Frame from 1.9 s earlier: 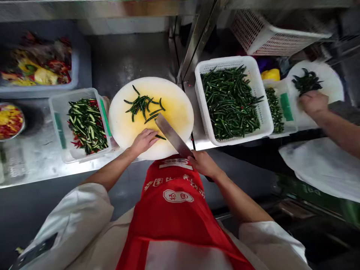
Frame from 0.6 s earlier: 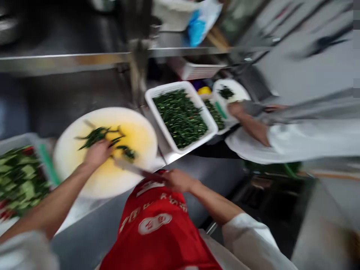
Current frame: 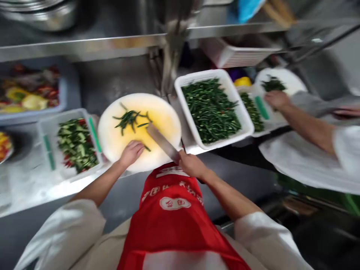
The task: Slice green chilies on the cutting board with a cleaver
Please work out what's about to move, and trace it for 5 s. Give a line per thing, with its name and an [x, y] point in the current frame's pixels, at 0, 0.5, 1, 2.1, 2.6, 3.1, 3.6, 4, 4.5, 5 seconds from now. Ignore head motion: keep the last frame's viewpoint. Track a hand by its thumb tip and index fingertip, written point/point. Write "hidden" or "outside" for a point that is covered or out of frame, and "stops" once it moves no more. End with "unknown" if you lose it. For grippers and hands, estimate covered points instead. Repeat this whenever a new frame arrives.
steel cleaver: [165, 146] [155, 152] [158, 156] [159, 154] [164, 153] [162, 145] [162, 147] [154, 143] [158, 152] [160, 147]
green chili: [145, 146] [142, 146] [137, 146] hidden hidden hidden hidden hidden hidden hidden
green chili: hidden hidden hidden hidden [145, 122] [143, 139] [148, 143] [147, 145] hidden hidden
green chili: hidden hidden hidden hidden hidden hidden hidden hidden [139, 112] [144, 145]
left hand: [142, 150]/[144, 149] [140, 150]/[142, 149] [140, 127]/[140, 128] [141, 151]/[144, 150] [141, 123]/[146, 122] [143, 138]/[144, 138] [143, 147]/[146, 147] [140, 148]/[144, 148] [137, 116]/[138, 115] [140, 146]/[143, 145]
right hand: [178, 163]/[177, 158] [170, 164]/[170, 163] [179, 171]/[178, 169] [173, 166]/[173, 164] [178, 169]/[179, 168] [175, 159]/[176, 159] [175, 162]/[175, 160] [167, 163]/[167, 159] [171, 166]/[172, 166] [174, 161]/[175, 159]

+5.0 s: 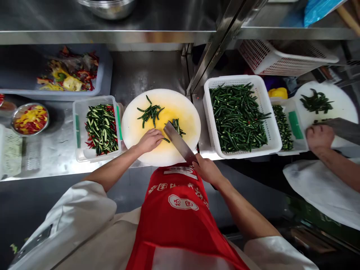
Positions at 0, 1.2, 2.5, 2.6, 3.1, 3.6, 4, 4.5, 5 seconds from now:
steel cleaver: [181, 145] [172, 154] [177, 142] [178, 141] [172, 138] [176, 149] [180, 140] [176, 143] [173, 138]
green chili: hidden [160, 110] [165, 140] [166, 139] [165, 142] hidden hidden hidden hidden
green chili: hidden hidden hidden hidden hidden [157, 116] [165, 138] [165, 140] [163, 141]
left hand: [162, 140]/[165, 139] [158, 113]/[157, 113] [163, 138]/[163, 139] [163, 138]/[163, 139] [163, 137]/[163, 139] [156, 120]/[155, 117] [161, 139]/[164, 138] [163, 140]/[164, 141] [161, 133]/[161, 135]
right hand: [194, 162]/[195, 160] [190, 170]/[189, 168] [192, 157]/[191, 155] [193, 158]/[192, 155] [185, 154]/[185, 153] [191, 167]/[191, 165] [191, 157]/[191, 155] [191, 160]/[192, 158] [186, 156]/[187, 154]

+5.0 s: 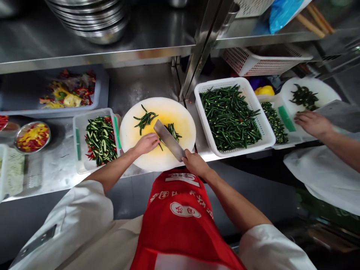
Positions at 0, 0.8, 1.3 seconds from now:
left hand: [158, 138]/[159, 140] [160, 148]/[162, 147] [160, 148]/[161, 149]

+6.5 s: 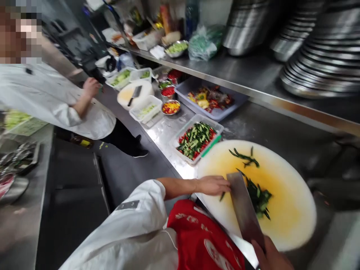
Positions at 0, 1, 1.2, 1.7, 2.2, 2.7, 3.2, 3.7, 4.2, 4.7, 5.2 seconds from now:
steel cleaver: [246, 214] [244, 203] [243, 202] [247, 202] [252, 198] [243, 200] [247, 202] [249, 199] [244, 204] [237, 193] [240, 211]
green chili: [223, 195] [228, 192] [227, 190] [226, 181] hidden hidden hidden hidden hidden hidden hidden
green chili: hidden hidden hidden [231, 149] [224, 165] [225, 185] [227, 177] hidden hidden hidden hidden
green chili: hidden hidden hidden hidden hidden hidden [237, 148] [220, 178] [226, 190] [228, 190] [227, 187]
left hand: [222, 191]/[225, 190] [227, 190]/[226, 191] [226, 189]/[226, 191] [230, 152]/[231, 154] [222, 165]/[226, 166] [226, 183]/[224, 185] [231, 155]/[233, 156] [219, 173]/[220, 175] [224, 186]/[223, 188] [226, 186]/[224, 189] [238, 119]/[238, 119]
right hand: [251, 233]/[249, 235] [263, 237]/[263, 240] [261, 240]/[263, 243] [255, 237]/[256, 240] [258, 232]/[259, 235] [257, 234]/[258, 235] [249, 234]/[250, 235] [256, 234]/[256, 237] [266, 244]/[267, 247] [252, 226]/[253, 229] [258, 236]/[245, 233]

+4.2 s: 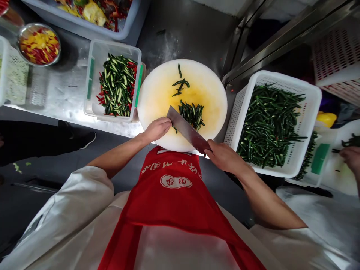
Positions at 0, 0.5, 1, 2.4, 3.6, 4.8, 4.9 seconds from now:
steel cleaver: [189, 132] [183, 125] [187, 139] [185, 122] [186, 134] stops
green chili: [161, 32] [161, 32] hidden [173, 126] [172, 125] hidden hidden
left hand: [171, 127]/[172, 128] [172, 126]/[172, 129] [161, 37]/[162, 37] [173, 118]/[174, 119] [171, 126]/[171, 127] [184, 86]/[184, 85] [184, 85]/[184, 84]
right hand: [207, 150]/[208, 150] [198, 143]/[199, 144] [201, 149]/[194, 152] [194, 148]/[194, 148] [195, 153]/[195, 155] [196, 158]/[195, 161] [196, 158]/[194, 160]

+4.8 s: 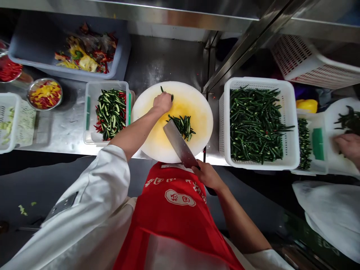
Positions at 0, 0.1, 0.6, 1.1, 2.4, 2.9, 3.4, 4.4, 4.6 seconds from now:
steel cleaver: [182, 146] [181, 145] [181, 141] [182, 144] [185, 138] [182, 136] [180, 135] [182, 136] [178, 136]
green chili: [172, 97] [173, 100] [167, 140] [166, 142] hidden hidden hidden hidden hidden
green chili: hidden hidden [166, 102] [166, 102] [167, 141] [168, 143] [169, 144] hidden hidden
green chili: [162, 89] [162, 89] [162, 89] [162, 89] [162, 89] hidden hidden [164, 121] [164, 130]
left hand: [170, 102]/[170, 102] [169, 102]/[170, 100] [166, 141]/[166, 141] [165, 140]/[166, 142] [164, 138]/[167, 138] [164, 141]/[160, 145] [167, 142]/[165, 143] [163, 120]/[166, 121] [163, 132]/[166, 133]
right hand: [193, 166]/[193, 169] [193, 166]/[192, 168] [193, 163]/[195, 164] [197, 164]/[197, 166] [192, 160]/[196, 161] unknown

